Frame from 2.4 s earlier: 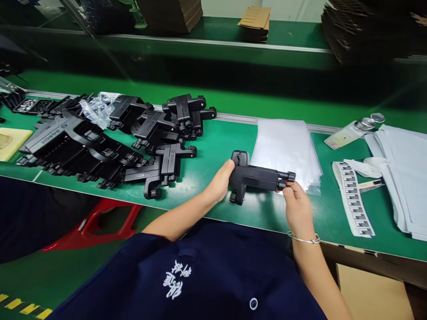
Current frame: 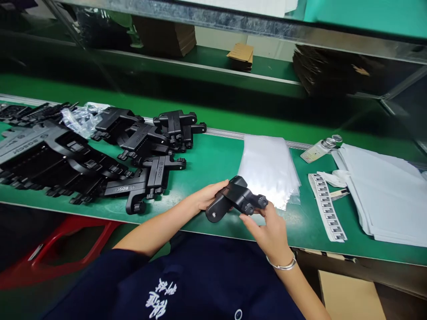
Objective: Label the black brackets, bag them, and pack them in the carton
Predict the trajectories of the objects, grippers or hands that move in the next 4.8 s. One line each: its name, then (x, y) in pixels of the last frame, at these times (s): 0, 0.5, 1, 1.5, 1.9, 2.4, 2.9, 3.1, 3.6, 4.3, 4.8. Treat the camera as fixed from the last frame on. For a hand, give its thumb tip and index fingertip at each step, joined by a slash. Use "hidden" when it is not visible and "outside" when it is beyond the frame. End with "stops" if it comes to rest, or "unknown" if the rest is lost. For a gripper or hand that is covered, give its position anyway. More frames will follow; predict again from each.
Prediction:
black plastic bracket: (235, 199) (221, 196) (218, 182) (223, 184) (223, 184) (223, 184) (223, 184) (222, 183) (229, 199) stops
strip of barcode labels: (327, 207) (327, 207) (327, 207) (323, 213) (328, 223) (315, 214) (313, 207) stops
small barcode label: hidden hidden hidden hidden (325, 252) (320, 244) (321, 233) (314, 217) (232, 201) stops
left hand: (230, 180)/(235, 192) (231, 179)/(238, 181) (219, 170)/(217, 164) (288, 223)/(288, 220) (315, 254)/(318, 240) (320, 246)/(319, 241) (280, 209)/(285, 203) (222, 170)/(227, 166) (220, 189)/(226, 183) stops
right hand: (242, 215)/(250, 200) (343, 230)/(348, 229) (330, 242)/(336, 249) (321, 241)/(329, 246) (330, 252)/(331, 249) (327, 254)/(324, 250) (320, 239)/(322, 223) (319, 225)/(317, 219) (236, 196)/(237, 202) stops

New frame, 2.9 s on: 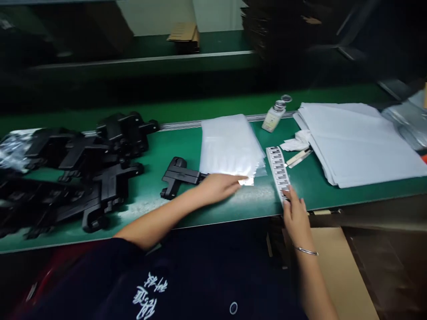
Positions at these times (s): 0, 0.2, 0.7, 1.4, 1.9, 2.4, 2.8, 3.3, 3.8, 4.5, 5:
black plastic bracket: (181, 176) (181, 175) (189, 190) (188, 190) (188, 190) (188, 190) (187, 189) (190, 190) (194, 190) (206, 191) (250, 192)
small barcode label: (286, 196) (272, 183) (191, 191) (190, 191) (191, 191) (190, 190) (190, 191) (188, 191) (199, 192) (214, 192) hidden
left hand: (236, 184)/(244, 178) (177, 163)/(185, 157) (178, 182)/(185, 174) (178, 183)/(185, 174) (178, 183)/(184, 174) (178, 183)/(185, 174) (176, 184)/(180, 174) (178, 207)/(188, 197) (191, 202)/(198, 190) (166, 168)/(174, 170) (221, 168)/(221, 169)
right hand: (285, 202)/(286, 186) (276, 189)/(276, 184) (194, 184)/(196, 190) (193, 185)/(196, 190) (193, 185)/(196, 190) (193, 184)/(195, 190) (193, 185)/(196, 190) (202, 191)/(197, 175) (203, 191)/(197, 177) (212, 194)/(211, 182) (253, 198)/(259, 183)

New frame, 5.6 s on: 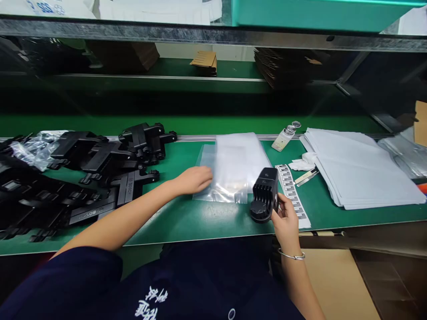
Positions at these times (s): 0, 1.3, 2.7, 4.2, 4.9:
black plastic bracket: (266, 194) (233, 217) (247, 199) (235, 198) (207, 209)
small barcode label: hidden (242, 223) (251, 202) hidden hidden
clear plastic bag: (222, 173) (210, 189) (216, 188) (223, 201) (222, 210)
left hand: (212, 182)/(212, 183) (220, 218)/(228, 205) (212, 210)/(208, 212) (232, 217)/(244, 210) (264, 264)/(280, 248)
right hand: (268, 206)/(275, 194) (248, 219)/(246, 203) (253, 211)/(263, 197) (242, 214)/(247, 200) (213, 215)/(210, 203)

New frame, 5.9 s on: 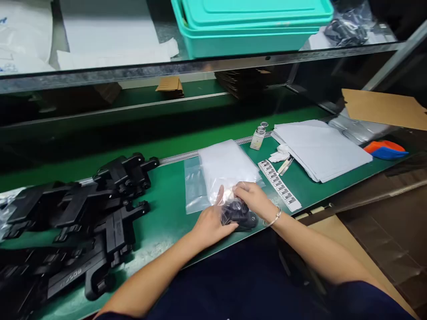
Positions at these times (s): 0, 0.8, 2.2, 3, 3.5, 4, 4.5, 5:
black plastic bracket: (238, 214) outside hidden hidden hidden hidden hidden hidden
black plastic bracket: hidden hidden outside (144, 233) (208, 219) (214, 214) (213, 214) (223, 214)
clear plastic bag: (236, 209) outside hidden hidden hidden hidden hidden hidden
left hand: (234, 225)/(232, 201) (279, 226)/(286, 220) outside unknown
right hand: (229, 194)/(233, 200) outside unknown

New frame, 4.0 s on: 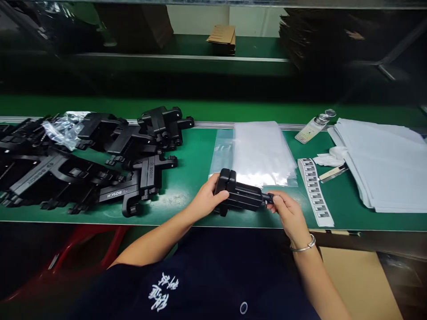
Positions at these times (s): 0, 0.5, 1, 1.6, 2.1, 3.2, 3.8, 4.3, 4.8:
black plastic bracket: (238, 194) (237, 193) (247, 198) (239, 201) (220, 197) (224, 197) (229, 190) (216, 167) (240, 193)
left hand: (230, 191)/(229, 177) (224, 183)/(226, 178) (231, 209)/(234, 194) (220, 209)/(226, 188) (203, 190)/(212, 178) (215, 208)/(210, 181) (206, 176)/(215, 171) (190, 159)/(205, 162) (230, 193)/(232, 160)
right hand: (273, 195)/(265, 194) (267, 199)/(264, 191) (257, 203)/(262, 184) (252, 205)/(256, 187) (253, 206)/(249, 192) (254, 194)/(252, 192) (250, 190)/(249, 191) (226, 216)/(216, 207) (254, 183)/(240, 185)

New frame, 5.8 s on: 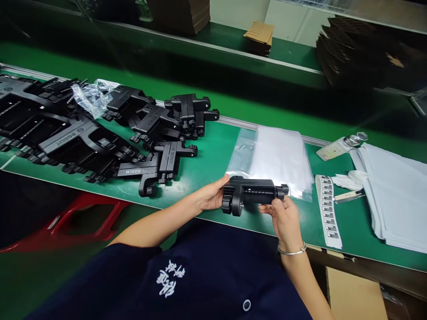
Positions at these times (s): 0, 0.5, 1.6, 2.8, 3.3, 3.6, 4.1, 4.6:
black plastic bracket: (251, 193) (236, 192) (250, 186) (244, 181) (248, 191) stops
strip of barcode labels: (328, 211) (328, 211) (330, 215) (320, 203) stops
small barcode label: hidden hidden (340, 241) (327, 216) (249, 196) stops
left hand: (231, 172)/(240, 188) (240, 169)/(246, 178) (331, 242)/(333, 226) (239, 168)/(244, 165) (237, 187)/(243, 177) stops
right hand: (272, 198)/(271, 199) (262, 214)/(269, 190) (348, 247)/(333, 246) (325, 230)/(327, 221) (256, 193)/(255, 198) stops

